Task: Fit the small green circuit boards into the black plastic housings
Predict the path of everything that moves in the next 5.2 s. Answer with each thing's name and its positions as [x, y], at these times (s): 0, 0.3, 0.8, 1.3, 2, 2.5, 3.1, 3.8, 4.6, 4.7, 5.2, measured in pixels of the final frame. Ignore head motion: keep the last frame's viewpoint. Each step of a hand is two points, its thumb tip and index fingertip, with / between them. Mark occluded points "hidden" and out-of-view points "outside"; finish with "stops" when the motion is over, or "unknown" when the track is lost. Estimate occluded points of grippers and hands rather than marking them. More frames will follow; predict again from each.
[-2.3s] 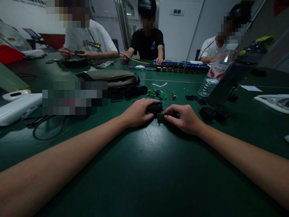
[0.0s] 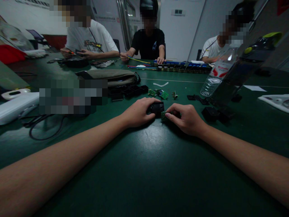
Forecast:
small green circuit board: [164, 115] [165, 113] [167, 109] [165, 111] [165, 111] [165, 111] [162, 119] [162, 120] [165, 118] [166, 117] [165, 114]
left hand: [154, 114]/[161, 104] [154, 114]/[160, 103] [152, 111]/[155, 100] [153, 113]/[157, 103] [153, 113]/[158, 103] [153, 113]/[156, 102] [154, 112]/[156, 101] [153, 110]/[153, 103] stops
right hand: [166, 115]/[166, 117] [167, 112]/[167, 114] [169, 109]/[168, 109] [168, 111]/[167, 111] [168, 111]/[166, 111] [168, 111]/[166, 111] [168, 119]/[165, 119] [170, 123]/[167, 121] [171, 117]/[167, 117] [172, 116]/[168, 116] [172, 115]/[165, 113]

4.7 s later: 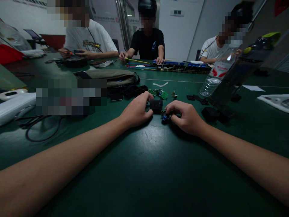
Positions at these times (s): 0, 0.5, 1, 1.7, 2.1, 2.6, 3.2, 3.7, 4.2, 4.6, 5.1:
small green circuit board: [165, 117] [165, 115] [169, 112] [165, 113] [166, 110] [166, 112] stops
left hand: [150, 111]/[152, 102] [150, 111]/[153, 102] [151, 111]/[154, 102] [154, 114]/[156, 104] [155, 113]/[157, 103] [158, 110]/[157, 101] [153, 111]/[155, 102] stops
right hand: [172, 116]/[168, 116] [172, 115]/[165, 113] [175, 110]/[168, 109] [172, 114]/[165, 112] [173, 110]/[167, 110] [171, 110]/[168, 108] [171, 110]/[167, 110] [170, 109]/[166, 111] [169, 109]/[166, 112] [170, 109]/[165, 111] [171, 110]/[165, 110]

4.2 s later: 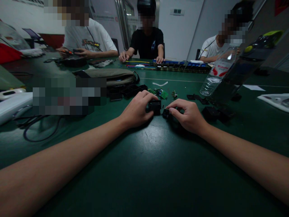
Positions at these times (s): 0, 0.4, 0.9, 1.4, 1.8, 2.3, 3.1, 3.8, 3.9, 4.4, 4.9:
small green circuit board: [166, 113] [166, 112] [168, 113] [168, 115] [165, 121] [165, 123] [163, 123] [162, 119] [163, 118] [164, 113] [164, 112]
right hand: [169, 109]/[166, 112] [170, 109]/[166, 111] [171, 109]/[165, 109] [169, 111]/[166, 112] [166, 114]/[171, 117] [167, 116]/[168, 115] [166, 119]/[165, 119] [164, 119]/[167, 117] [165, 118]/[168, 115] [166, 115]/[169, 113] [166, 113]/[169, 111]

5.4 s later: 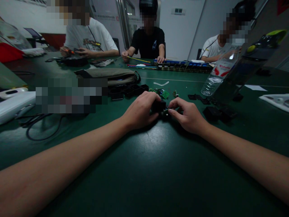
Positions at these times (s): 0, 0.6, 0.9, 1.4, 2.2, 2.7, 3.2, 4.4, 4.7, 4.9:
small green circuit board: [166, 112] [166, 110] [166, 110] [168, 110] [173, 109] [173, 109] [173, 109] [172, 110] [174, 107] [174, 107]
right hand: [169, 111]/[169, 110] [169, 116]/[170, 114] [167, 116]/[170, 113] [173, 116]/[168, 109] [178, 114]/[170, 99] [178, 114]/[170, 98] [177, 114]/[169, 99] [176, 114]/[168, 104] [176, 109]/[172, 106] [174, 109]/[171, 106]

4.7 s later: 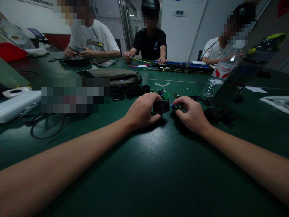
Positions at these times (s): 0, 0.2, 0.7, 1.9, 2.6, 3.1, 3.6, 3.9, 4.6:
black plastic housing: [162, 107] [159, 107] [161, 107] [158, 106] [156, 107] [155, 109] [158, 114] [158, 115] [159, 117]
flat black plastic cover: hidden hidden hidden [186, 111] [181, 112] [182, 114] [174, 118] [170, 122] [170, 120]
left hand: [159, 113]/[160, 103] [159, 113]/[161, 103] [160, 113]/[161, 103] [159, 112]/[156, 105] [156, 114]/[155, 106] [155, 116]/[155, 108] [165, 122]/[169, 108] [167, 127]/[169, 117] [167, 126]/[166, 117]
right hand: [177, 110]/[173, 106] [176, 110]/[173, 107] [178, 112]/[170, 105] [176, 113]/[177, 107] [177, 117]/[178, 109] [187, 112]/[178, 113] [175, 124]/[168, 114] [170, 133]/[164, 121] [174, 129]/[167, 119]

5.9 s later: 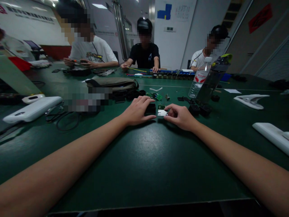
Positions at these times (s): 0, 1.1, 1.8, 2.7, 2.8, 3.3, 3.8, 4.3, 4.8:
small green circuit board: [161, 108] [161, 108] [161, 108] [161, 107] [161, 107] [158, 104] [154, 106] [153, 107] [154, 108]
flat black plastic cover: [163, 113] [168, 103] [170, 106] [168, 108] [168, 108] hidden hidden hidden hidden
left hand: [156, 118]/[155, 102] [149, 114]/[149, 108] [148, 115]/[150, 107] [148, 115]/[151, 107] [148, 115]/[151, 107] [148, 114]/[149, 107] [153, 109]/[148, 116] stops
right hand: [163, 118]/[164, 113] [168, 105]/[170, 105] [170, 107]/[171, 106] [163, 109]/[162, 106] [162, 109]/[161, 108] [159, 107]/[160, 106] [155, 110]/[155, 109] stops

